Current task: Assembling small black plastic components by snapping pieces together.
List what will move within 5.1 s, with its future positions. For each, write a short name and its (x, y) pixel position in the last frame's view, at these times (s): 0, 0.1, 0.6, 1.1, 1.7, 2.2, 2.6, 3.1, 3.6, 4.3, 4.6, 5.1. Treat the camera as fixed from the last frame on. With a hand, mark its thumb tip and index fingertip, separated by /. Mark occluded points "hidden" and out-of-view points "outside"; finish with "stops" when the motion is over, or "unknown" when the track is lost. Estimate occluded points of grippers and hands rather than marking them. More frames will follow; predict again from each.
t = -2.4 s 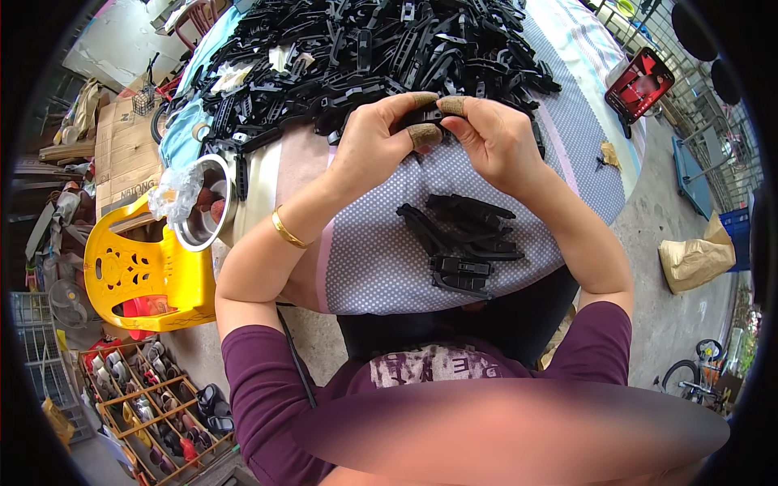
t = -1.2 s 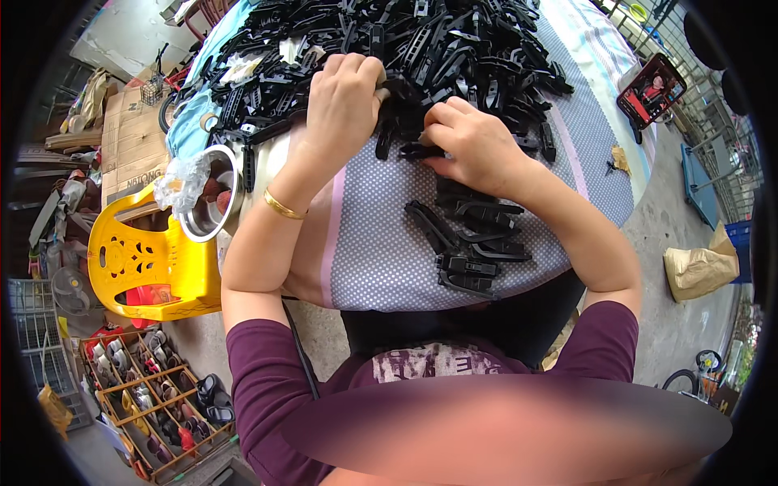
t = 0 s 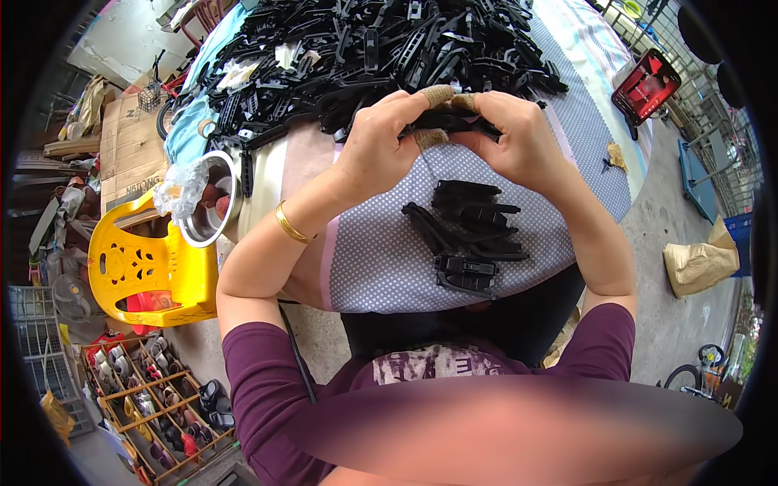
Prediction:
black plastic piece: (450, 119) (451, 118) (481, 188) (474, 185) (474, 185) (474, 185) (474, 185) (474, 185) hidden hidden hidden hidden
black plastic piece: hidden hidden hidden hidden (470, 80) (440, 112) (443, 122) (448, 119) (448, 177) (453, 184) stops
black plastic piece: hidden hidden hidden hidden (393, 78) (414, 121) (420, 120) (428, 118) hidden hidden hidden hidden
black plastic piece: hidden hidden hidden hidden (424, 123) hidden hidden hidden (430, 121) (425, 98) (438, 104) (437, 119)
black plastic piece: hidden hidden hidden hidden hidden hidden hidden hidden hidden (477, 99) (475, 95) (454, 118)
left hand: (433, 136)/(440, 90) (438, 137)/(446, 91) (463, 187)/(476, 157) (385, 113)/(404, 90) (373, 80)/(373, 66) (409, 110)/(433, 110) (427, 110)/(437, 100) (438, 134)/(441, 96) (431, 131)/(432, 109) (433, 118)/(420, 98) (424, 108)/(428, 96) (428, 108)/(441, 107)
right hand: (456, 139)/(457, 109) (462, 134)/(461, 106) (493, 102)/(484, 87) (437, 122)/(425, 96) (482, 90)/(479, 76) (452, 122)/(450, 105) (456, 129)/(445, 110) (453, 138)/(450, 98) (468, 178)/(465, 165) (482, 114)/(485, 98) (489, 116)/(491, 97) (464, 126)/(460, 108)

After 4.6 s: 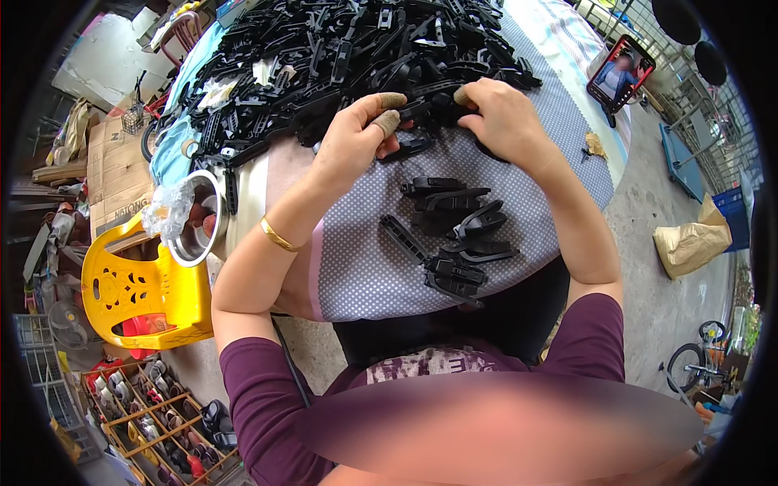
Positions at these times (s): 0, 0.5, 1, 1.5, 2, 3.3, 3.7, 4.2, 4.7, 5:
black plastic piece: (408, 109) (408, 124) (408, 118) (415, 122) (441, 169) (441, 169) (441, 169) hidden hidden hidden
black plastic piece: (447, 97) (426, 121) (436, 119) (440, 121) hidden hidden hidden hidden hidden hidden
black plastic piece: (411, 148) (411, 148) (411, 148) (410, 145) (409, 143) (412, 116) (419, 124) (440, 186) (464, 189) (464, 189)
black plastic piece: hidden hidden hidden hidden hidden hidden (489, 151) (485, 152) (454, 101) (417, 108)
left hand: (397, 115)/(401, 102) (401, 114)/(414, 112) (409, 129)/(408, 97) (419, 144)/(422, 104) (418, 158)/(422, 136) (411, 128)/(408, 96) (427, 146)/(426, 107) (452, 193)/(465, 163) (427, 108)/(426, 79) (416, 124)/(416, 104)
right hand: (463, 117)/(463, 98) (437, 128)/(431, 112) (433, 129)/(428, 104) (440, 141)/(433, 113) (448, 132)/(445, 102) (424, 140)/(420, 99) (450, 134)/(446, 109) (492, 156)/(490, 143) (453, 118)/(457, 92) (433, 119)/(423, 96)

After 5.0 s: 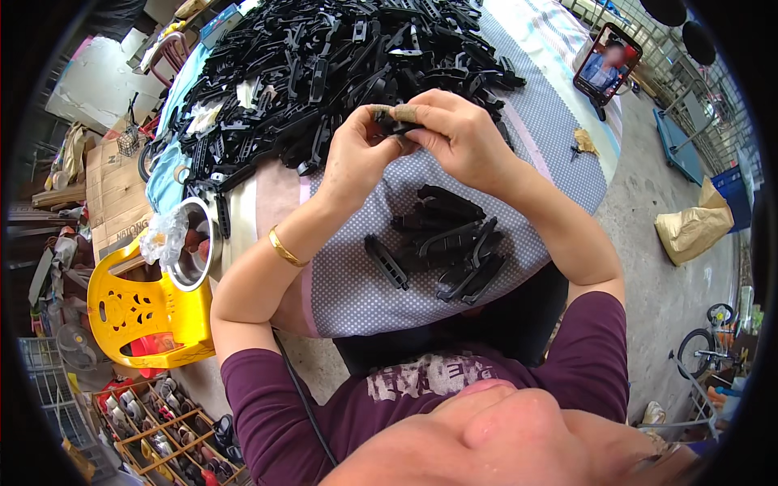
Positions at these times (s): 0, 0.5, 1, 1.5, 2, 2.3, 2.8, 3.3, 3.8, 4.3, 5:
black plastic piece: (395, 123) (403, 131) (407, 130) (440, 184) (440, 184) (440, 184) hidden hidden hidden hidden hidden
black plastic piece: hidden hidden hidden hidden hidden (408, 82) (401, 113) (410, 119) (451, 188) (462, 209) (462, 209)
black plastic piece: hidden hidden hidden hidden hidden hidden hidden hidden hidden (379, 114) (395, 120)
left hand: (398, 137)/(397, 116) (398, 126)/(401, 106) (415, 144)/(415, 115) (373, 102)/(368, 72) (386, 101)/(384, 81) (359, 94)/(363, 82) (384, 115)/(392, 102) (395, 129)/(396, 92) (438, 195)/(452, 167) (358, 115)/(362, 90) (393, 132)/(397, 110)
right hand: (414, 131)/(401, 109) (411, 137)/(398, 93) (425, 151)/(411, 126) (406, 117)/(385, 79) (391, 124)/(386, 78) (416, 95)/(407, 63) (419, 122)/(395, 95) (420, 141)/(416, 106) (482, 144)/(484, 130) (465, 145)/(450, 129) (421, 128)/(412, 106)

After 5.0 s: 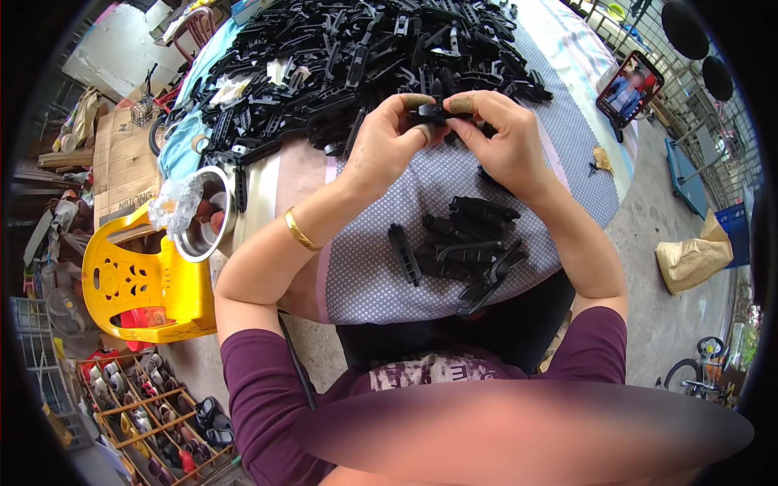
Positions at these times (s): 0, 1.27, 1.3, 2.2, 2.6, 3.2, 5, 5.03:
black plastic piece: (430, 114) (466, 191) (468, 193) (464, 182) (464, 182) (464, 182) hidden hidden
black plastic piece: hidden hidden hidden (486, 74) (475, 90) (435, 126) (514, 225) (514, 225)
left hand: (426, 126)/(432, 105) (460, 207)/(473, 187) (461, 205)/(474, 185) (438, 72)/(443, 62) (413, 82)/(422, 65) (421, 139)/(441, 122) (342, 101)/(344, 87) (346, 99)/(347, 84)
right hand: (455, 125)/(449, 103) (503, 136)/(505, 120) (502, 138)/(506, 122) (484, 87)/(487, 66) (466, 106)/(466, 80) (444, 139)/(434, 116) (489, 108)/(481, 86) (485, 110)/(477, 88)

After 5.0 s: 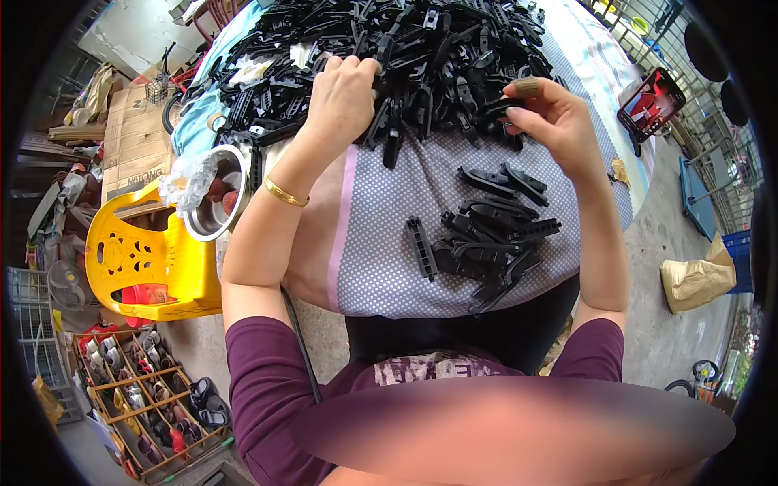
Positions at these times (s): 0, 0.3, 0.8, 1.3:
black plastic piece: (502, 104) (475, 104) (459, 120) (470, 122)
black plastic piece: (383, 51) (425, 90) (427, 116) (443, 115)
left hand: (372, 88)/(374, 74) (431, 105)/(434, 81) (442, 134)/(460, 108) (451, 128)/(456, 97)
right hand: (512, 112)/(505, 90) (489, 121)/(485, 92) (476, 122)/(476, 108) (469, 130)/(473, 101)

